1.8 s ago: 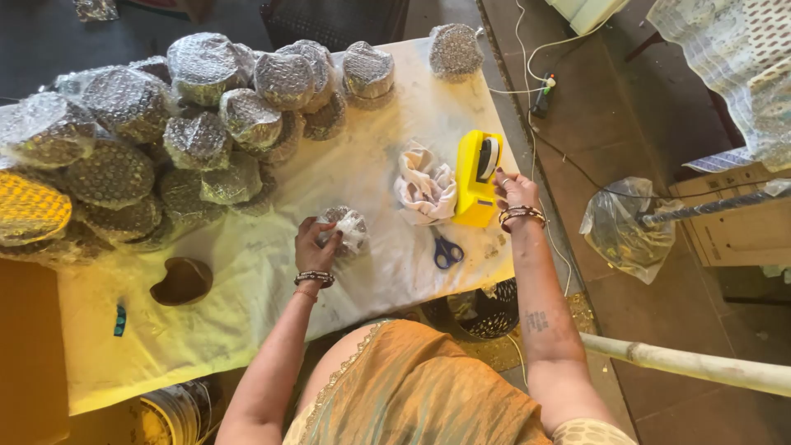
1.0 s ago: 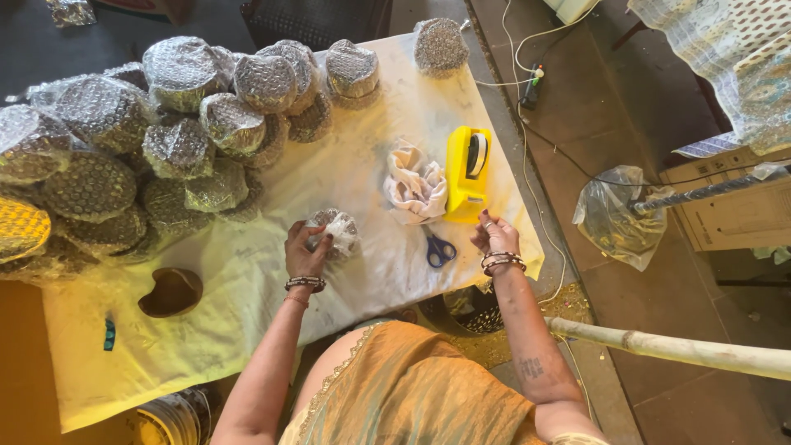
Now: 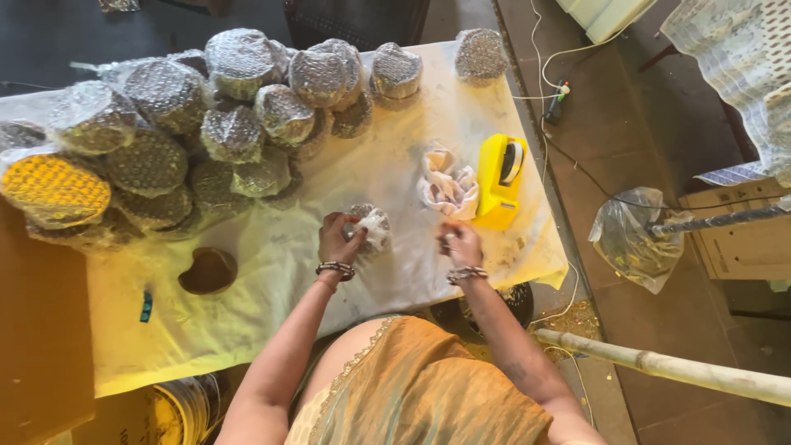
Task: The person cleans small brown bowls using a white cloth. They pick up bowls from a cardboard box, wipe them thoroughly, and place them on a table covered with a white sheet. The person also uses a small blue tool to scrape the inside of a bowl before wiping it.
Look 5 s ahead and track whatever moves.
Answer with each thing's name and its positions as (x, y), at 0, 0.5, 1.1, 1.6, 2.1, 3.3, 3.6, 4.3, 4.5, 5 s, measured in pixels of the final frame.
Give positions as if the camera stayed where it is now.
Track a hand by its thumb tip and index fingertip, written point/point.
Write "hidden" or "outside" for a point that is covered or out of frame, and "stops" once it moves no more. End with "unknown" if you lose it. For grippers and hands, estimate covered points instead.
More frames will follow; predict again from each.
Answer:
left hand: (364, 231)/(356, 221) (362, 230)/(359, 207) (368, 231)/(362, 212) (364, 232)/(363, 214) (363, 230)/(364, 212) (366, 232)/(365, 215) (366, 233)/(366, 216) (362, 238)/(353, 213) (356, 247)/(353, 211) (338, 265)/(322, 232)
right hand: (446, 231)/(443, 225) (365, 217)/(369, 225) (365, 217)/(371, 226) (370, 224)/(372, 227) (374, 227)/(383, 228) (383, 253)/(394, 248) (388, 255)/(400, 240) (386, 259)/(394, 239) (381, 263)/(388, 232) (366, 264)/(361, 230)

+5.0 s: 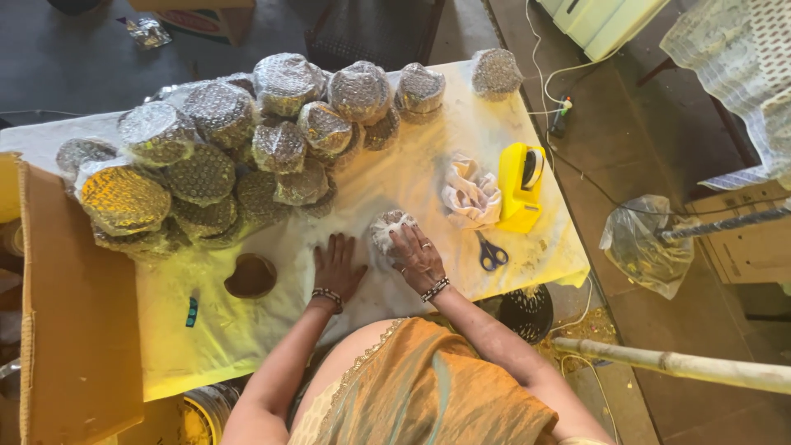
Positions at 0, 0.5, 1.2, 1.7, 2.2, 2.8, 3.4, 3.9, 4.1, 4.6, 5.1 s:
small bubble-wrapped bowl: (392, 231) (395, 219) (405, 205) (409, 199) (451, 153) (469, 110) stops
white cloth: (471, 193) (471, 193) (471, 193) (471, 193) (471, 193) (471, 193) (465, 194) (469, 182) (434, 196) (385, 257) (379, 252)
left hand: (366, 268)/(349, 237) (360, 269)/(351, 243) (357, 270)/(350, 245) (359, 269)/(351, 245) (360, 269)/(352, 246) (359, 269)/(352, 246) (355, 270)/(348, 246) (356, 270)/(349, 247) (357, 270)/(350, 248) (360, 273)/(348, 250) (368, 284)/(358, 256)
right hand: (394, 266)/(391, 233) (402, 237)/(401, 206) (408, 218)/(416, 192) (409, 219)/(418, 187) (466, 156)/(463, 158) (485, 113)/(483, 130) (444, 181)/(455, 164) (476, 190)/(465, 176) (450, 193)/(447, 174) (396, 270)/(391, 243) (386, 277)/(373, 257)

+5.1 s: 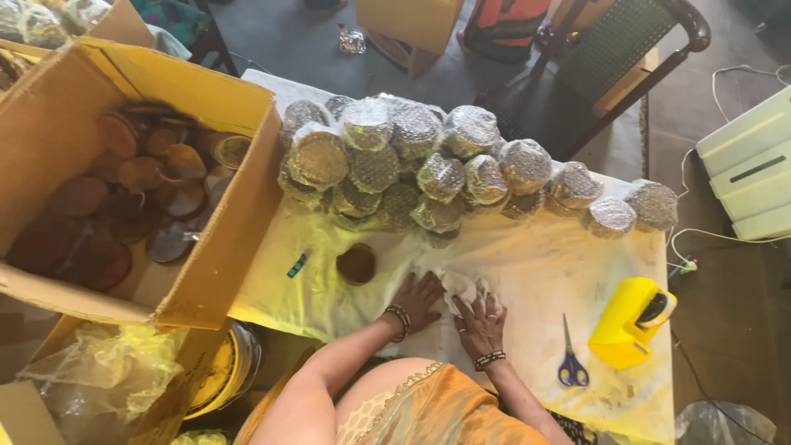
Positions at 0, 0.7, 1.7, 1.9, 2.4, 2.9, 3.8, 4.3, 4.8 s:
blue-handled scissors: (571, 361) (571, 361) (571, 361) (571, 361) (571, 361) (571, 346) (560, 362) (515, 339) (406, 307)
small blue foil strip: (297, 265) (297, 265) (297, 265) (297, 265) (297, 265) (296, 267) (317, 242) (343, 241) (382, 260)
left hand: (439, 315)/(442, 287) (387, 330)/(394, 298) (363, 281)/(334, 243) (361, 286)/(325, 255) (342, 283)/(333, 267) (297, 271)/(290, 267) (312, 246)/(314, 243) (339, 248)/(341, 244) (374, 265)/(378, 264)
right hand: (458, 319)/(456, 295) (456, 315)/(459, 293) (453, 311)/(457, 291) (454, 311)/(457, 290) (453, 314)/(456, 291) (542, 348)/(550, 340) (555, 380)/(577, 364) (517, 346)/(519, 331) (399, 315)/(400, 302)

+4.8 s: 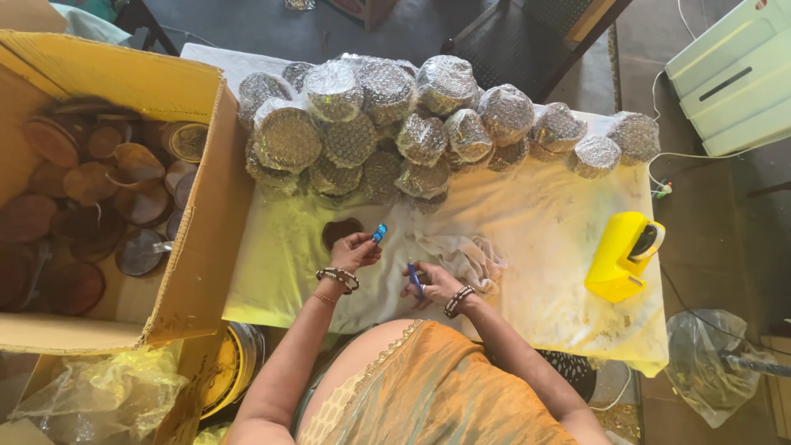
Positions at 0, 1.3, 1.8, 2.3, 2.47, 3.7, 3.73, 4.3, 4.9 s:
blue-handled scissors: (414, 279) (408, 278) (435, 264) (514, 257) (510, 261) stops
small blue foil strip: (379, 234) (385, 249) (356, 253) hidden hidden hidden hidden hidden (262, 235)
left hand: (371, 240)/(375, 238) (376, 252)/(380, 252) (348, 243)/(355, 248) (388, 242)/(389, 240) (382, 224)/(383, 226) (311, 239)/(298, 241) (301, 247)/(289, 248) (274, 248)/(279, 241) (325, 266)/(287, 249)
right hand: (408, 288)/(406, 274) (405, 288)/(396, 285) (442, 282)/(437, 258) (512, 269)/(528, 255) (509, 277)/(524, 262) stops

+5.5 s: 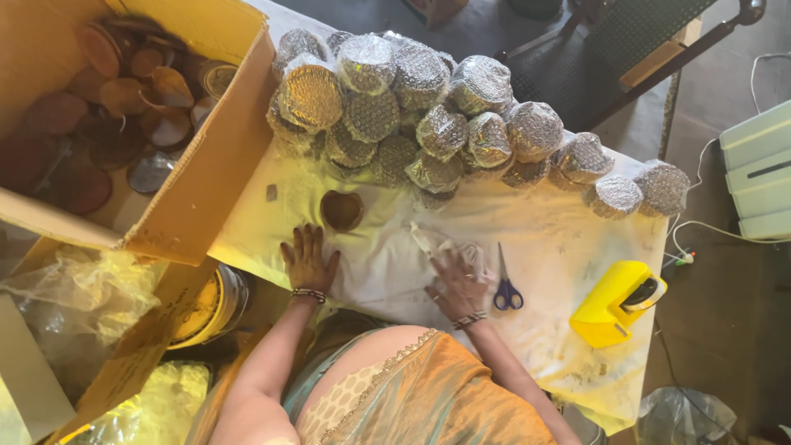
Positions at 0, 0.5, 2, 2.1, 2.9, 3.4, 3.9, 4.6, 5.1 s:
white cloth: (452, 261) (447, 257) (444, 251) (445, 252) (438, 257) (445, 263) (407, 235) (421, 232) (441, 234)
small brown notched bowl: (171, 89) (171, 89) (168, 108) (166, 115) (381, 234) (393, 245) (403, 249) (420, 256) (439, 266)
left hand: (338, 253)/(317, 227) (341, 272)/(330, 248) (178, 127)/(186, 120) (171, 133)/(180, 124) (375, 248)/(390, 245) (383, 265)/(384, 261) (413, 242)/(420, 246) (419, 261)/(430, 257) (432, 273)/(447, 266)
right hand: (428, 288)/(434, 258) (426, 288)/(430, 264) (423, 252)/(438, 239) (424, 254)/(439, 240) (416, 271)/(434, 246) (438, 285)/(443, 260) (413, 248)/(428, 230) (430, 243)/(443, 226) (473, 244)/(461, 233)

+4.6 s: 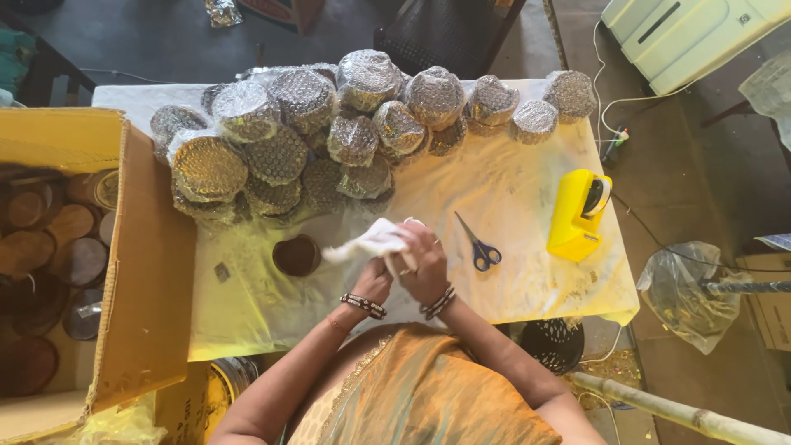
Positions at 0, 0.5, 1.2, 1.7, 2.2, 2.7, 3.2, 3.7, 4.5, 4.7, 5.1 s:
white cloth: (381, 242) (401, 232) (387, 239) (368, 225) (373, 211) (389, 240) (421, 244) (427, 235) (390, 224) (388, 220) (379, 240)
small brown notched bowl: (297, 256) (297, 256) (297, 256) (297, 256) (297, 256) (297, 256) (289, 265) (244, 272) (251, 278) stops
small brown notched bowl: (394, 260) (414, 262) (413, 255) (395, 252) (379, 257) (401, 274) (431, 265) (431, 257) (396, 262) (398, 257) (388, 262)
left hand: (395, 266)/(403, 257) (410, 274)/(420, 260) (409, 289)/(407, 274) (389, 250)/(401, 248) (364, 230)/(381, 222) (385, 259)/(397, 254) (297, 279)/(299, 280) (276, 254)/(273, 256) (390, 257)/(390, 239) (389, 254)/(391, 235) (381, 244)/(380, 240)
right hand: (393, 250)/(396, 229) (432, 229)/(417, 223) (390, 256)/(396, 232) (393, 233)/(389, 219) (375, 252)/(384, 220) (412, 247)/(393, 248) (447, 243)/(431, 241) (448, 236)/(438, 233) (416, 224)/(401, 225) (415, 224)/(397, 222) (387, 252)/(390, 230)

